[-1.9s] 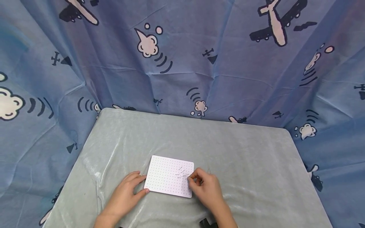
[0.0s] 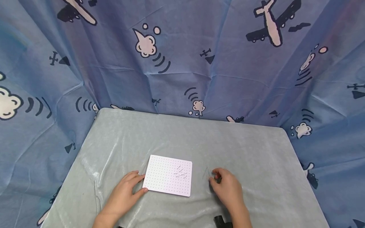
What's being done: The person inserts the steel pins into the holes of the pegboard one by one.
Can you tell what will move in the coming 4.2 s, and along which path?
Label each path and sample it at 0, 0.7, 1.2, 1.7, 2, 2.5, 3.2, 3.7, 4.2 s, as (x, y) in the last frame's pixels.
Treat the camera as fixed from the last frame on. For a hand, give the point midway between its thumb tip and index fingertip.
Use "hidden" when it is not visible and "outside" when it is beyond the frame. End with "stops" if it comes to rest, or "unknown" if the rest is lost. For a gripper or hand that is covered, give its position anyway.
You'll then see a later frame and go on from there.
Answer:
thin steel pin: hidden (212, 178) (212, 176) (207, 170) (197, 171) (189, 173) stops
right hand: (217, 176) (218, 179) (219, 178) (213, 171) (203, 172) (196, 173) (195, 174) (207, 171) (219, 173)

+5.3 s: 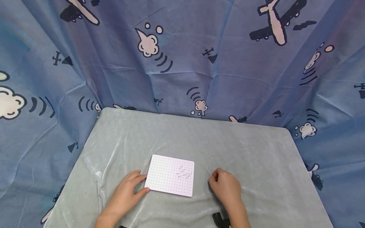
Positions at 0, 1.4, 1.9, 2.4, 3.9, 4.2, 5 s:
thin steel pin: (213, 176) (191, 176) stops
thin steel pin: (210, 172) hidden hidden hidden (209, 175) (210, 175) (200, 169)
right hand: (220, 178) (198, 178) (197, 178) (198, 178) (216, 179) (216, 179) (206, 169)

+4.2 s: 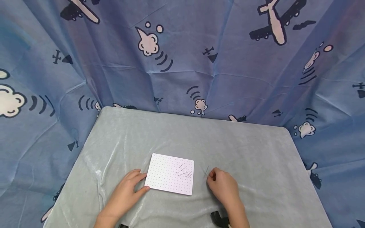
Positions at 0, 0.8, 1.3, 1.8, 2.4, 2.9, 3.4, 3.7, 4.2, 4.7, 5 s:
thin steel pin: (209, 174) (200, 167) (193, 170) stops
right hand: (216, 178) (206, 168) (201, 170) (200, 170) (200, 172) (211, 169) (212, 172) (213, 171) (214, 173) (215, 172) (216, 169)

